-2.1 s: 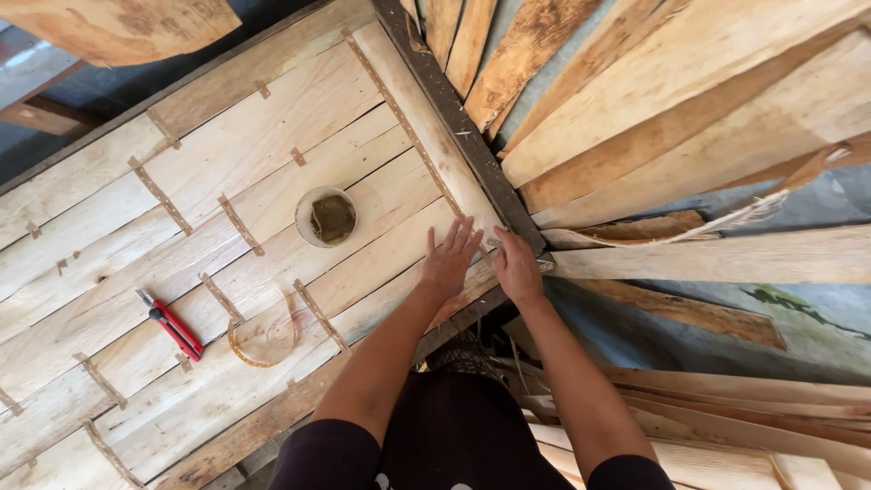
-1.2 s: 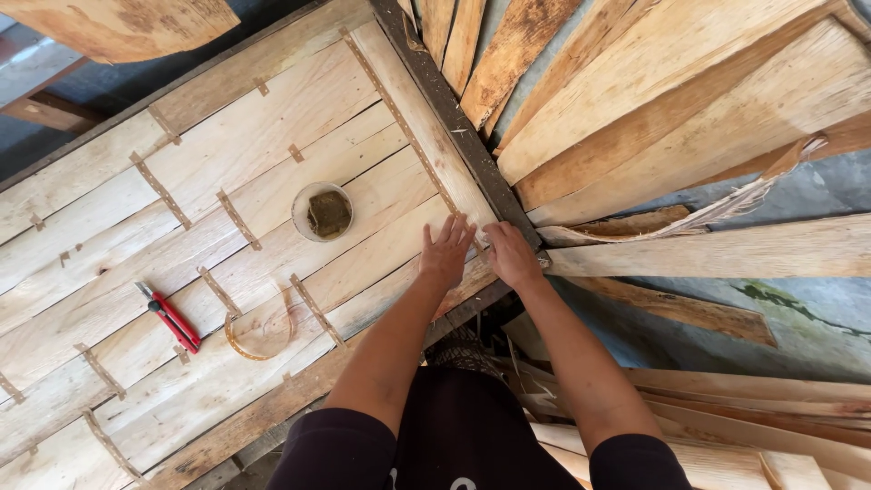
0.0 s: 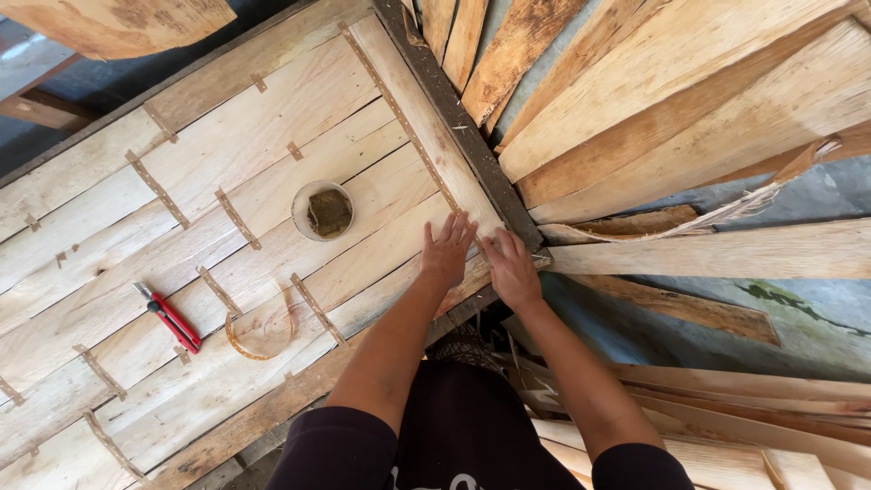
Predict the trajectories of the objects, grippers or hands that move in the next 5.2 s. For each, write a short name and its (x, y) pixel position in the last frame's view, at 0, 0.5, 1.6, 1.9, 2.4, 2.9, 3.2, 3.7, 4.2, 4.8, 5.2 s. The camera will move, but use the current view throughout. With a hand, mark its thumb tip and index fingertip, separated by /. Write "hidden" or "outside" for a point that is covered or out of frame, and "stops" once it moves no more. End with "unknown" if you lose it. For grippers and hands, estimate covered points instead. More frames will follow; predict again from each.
left hand: (453, 259)/(474, 222) (454, 260)/(474, 221) (456, 260)/(474, 220) (453, 260)/(473, 220) (457, 262)/(483, 224) (464, 262)/(486, 231) (468, 264)/(487, 234) (479, 275)/(491, 236) (471, 265)/(484, 231) (415, 267)/(427, 240) (393, 316)/(387, 282)
right hand: (493, 265)/(485, 238) (496, 266)/(498, 233) (487, 265)/(481, 231) (492, 269)/(488, 231) (496, 270)/(500, 233) (504, 266)/(512, 235) (499, 273)/(502, 240) (494, 269)/(499, 239) (502, 273)/(509, 240) (501, 274)/(509, 243) (448, 294)/(438, 262)

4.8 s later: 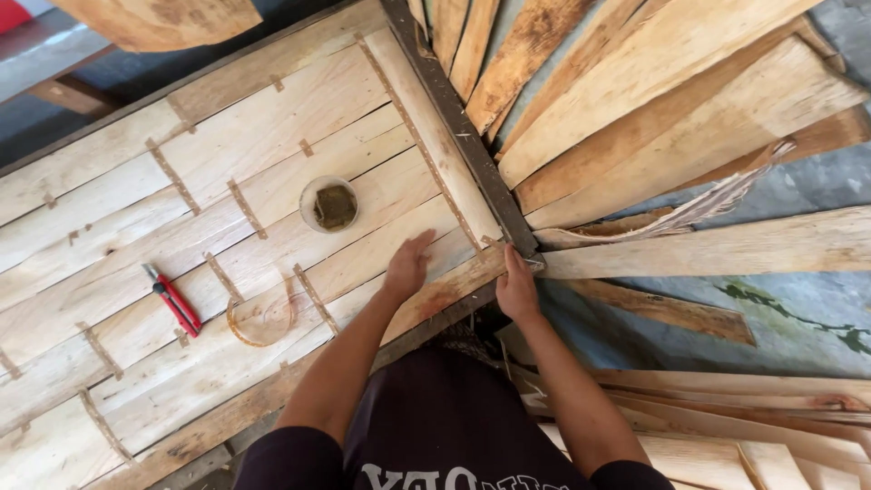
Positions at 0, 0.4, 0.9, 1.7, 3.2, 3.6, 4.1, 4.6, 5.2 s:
strip of brown paper tape: (259, 344) (259, 344) (259, 344) (257, 341) (313, 209) (310, 221) (292, 226) (314, 163) (361, 59)
left hand: (419, 259)/(432, 234) (395, 304)/(391, 272) (398, 310)/(394, 275) (311, 306)/(315, 307) (324, 222)/(324, 226) (317, 228)/(314, 235) (291, 235)/(293, 247) (320, 179)/(319, 188) (371, 91)/(370, 98)
right hand: (501, 272)/(510, 243) (449, 287)/(441, 255) (411, 306)/(413, 266) (366, 303)/(370, 289) (328, 211)/(354, 189) (332, 208)/(354, 199) (347, 214)/(359, 209) (350, 143)/(352, 145) (379, 43)/(385, 45)

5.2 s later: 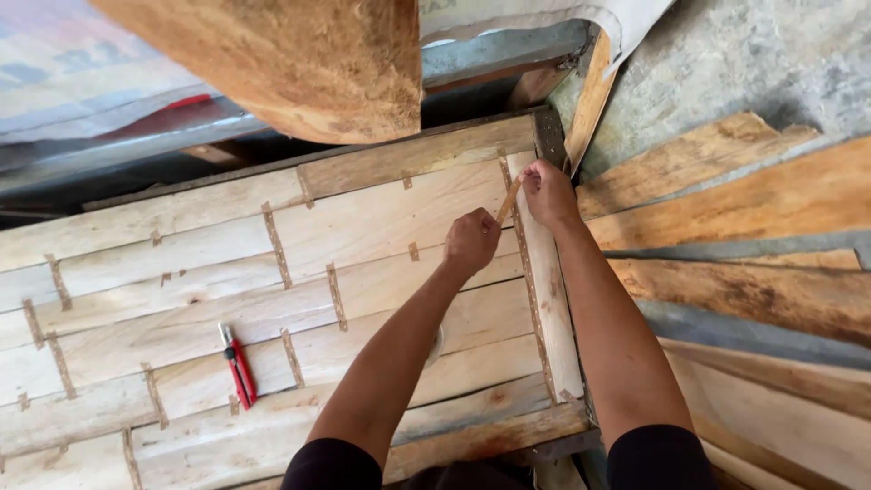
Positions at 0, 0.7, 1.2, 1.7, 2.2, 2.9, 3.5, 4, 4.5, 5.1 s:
strip of brown paper tape: (505, 207) (516, 180) (519, 188) (513, 194) (514, 187) (517, 187) (515, 188) (517, 182) stops
left hand: (497, 225)/(491, 227) (508, 213)/(505, 198) (510, 207)/(505, 194) (510, 203)/(506, 211) stops
right hand: (520, 176)/(525, 176) (525, 172)/(530, 169) (523, 162)/(526, 162) (521, 152)/(526, 153) (521, 154)/(531, 149) (534, 178)/(524, 147) (540, 185)/(523, 150) (543, 182)/(529, 144) (543, 186)/(524, 153) (535, 168)/(532, 158)

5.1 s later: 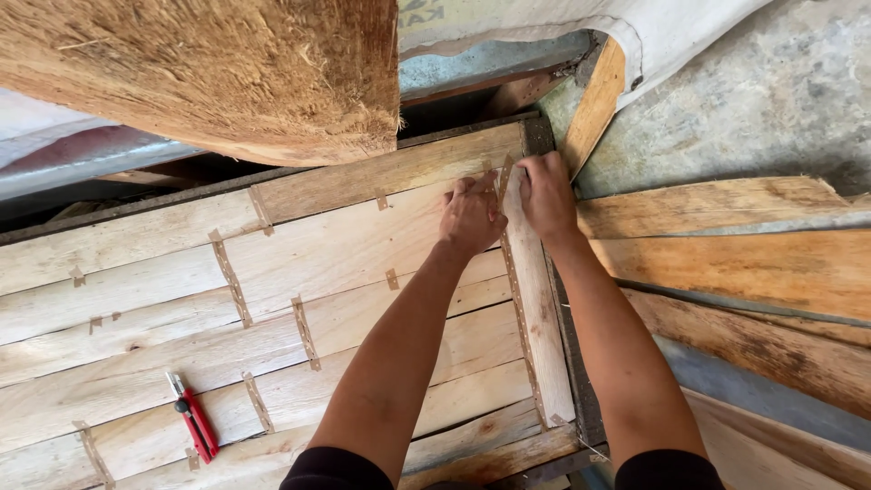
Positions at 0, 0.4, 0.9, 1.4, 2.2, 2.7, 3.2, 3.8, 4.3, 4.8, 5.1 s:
strip of brown paper tape: (502, 191) (501, 191) (489, 181) (499, 192) (478, 170) (481, 169) (484, 171) (484, 173) (442, 199) (394, 326) (372, 387)
left hand: (496, 221)/(491, 225) (498, 222)/(494, 221) (504, 220)/(502, 206) (510, 245)/(512, 225) (469, 191)/(468, 187) (470, 190)/(470, 191) (470, 194)/(469, 192) (470, 198)/(468, 187) (435, 219)/(427, 205) (386, 338)/(385, 339) (366, 400)/(360, 396)
right hand: (522, 178)/(520, 167) (502, 177)/(522, 172) (497, 170)/(519, 165) (495, 168)/(515, 161) (525, 191)/(512, 162) (525, 190)/(514, 152) (511, 206)/(512, 168) (520, 206)/(514, 167) (519, 243)/(520, 208) (462, 345)/(465, 340) (408, 402)/(420, 366)

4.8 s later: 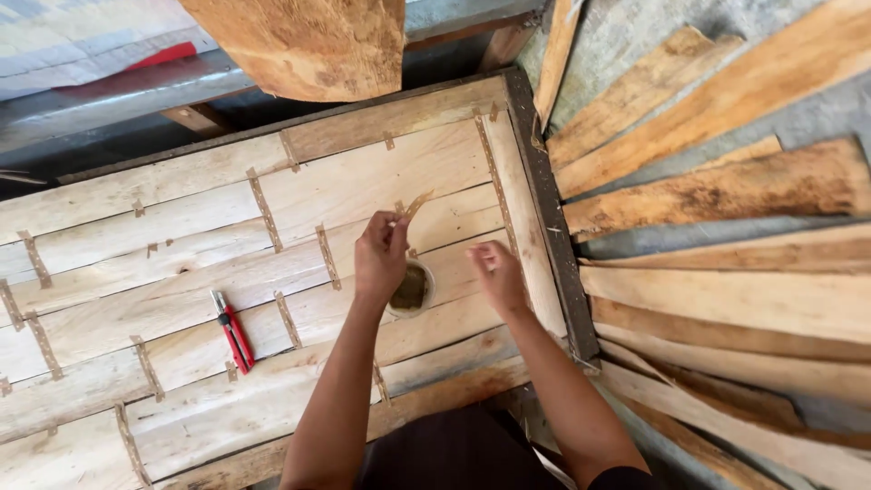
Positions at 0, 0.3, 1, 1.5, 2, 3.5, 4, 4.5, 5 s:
strip of brown paper tape: (410, 211) (393, 286) (399, 300) (391, 300) (387, 300) (398, 297) (400, 290) (388, 319) (426, 342)
left hand: (404, 219)/(403, 224) (389, 295)/(383, 297) (389, 312)/(381, 320) (391, 305)/(375, 317) (388, 307)/(375, 317) (394, 304)/(387, 310) (396, 300)/(387, 308) (378, 338)/(377, 349) (417, 359)/(412, 369)
right hand: (469, 251)/(471, 250) (425, 304)/(434, 277) (428, 310)/(442, 285) (391, 300)/(426, 277) (395, 285)/(425, 273) (407, 289)/(440, 269) (396, 290)/(431, 275) (416, 266)/(427, 271) (449, 312)/(450, 312)

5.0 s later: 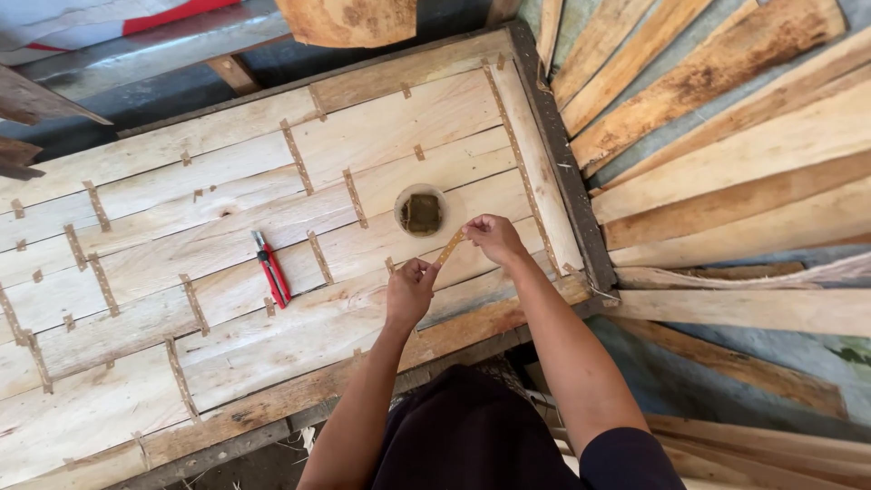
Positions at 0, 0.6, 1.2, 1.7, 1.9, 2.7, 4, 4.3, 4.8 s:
strip of brown paper tape: (444, 255) (530, 336) (566, 324) (564, 323) (562, 324) (561, 327) (556, 324) stops
left hand: (437, 263)/(432, 277) (530, 314)/(529, 312) (542, 281)/(559, 259) (544, 282)/(562, 260) (545, 283)/(562, 261) (546, 284)/(563, 262) (548, 291)/(567, 277) stops
right hand: (464, 229)/(464, 231) (556, 292)/(560, 289) (573, 275)/(578, 274) (572, 262)/(576, 264) (571, 262)/(576, 264) (570, 261)/(585, 260) (570, 257)/(584, 258) (567, 260)/(591, 262) (566, 265)/(591, 261)

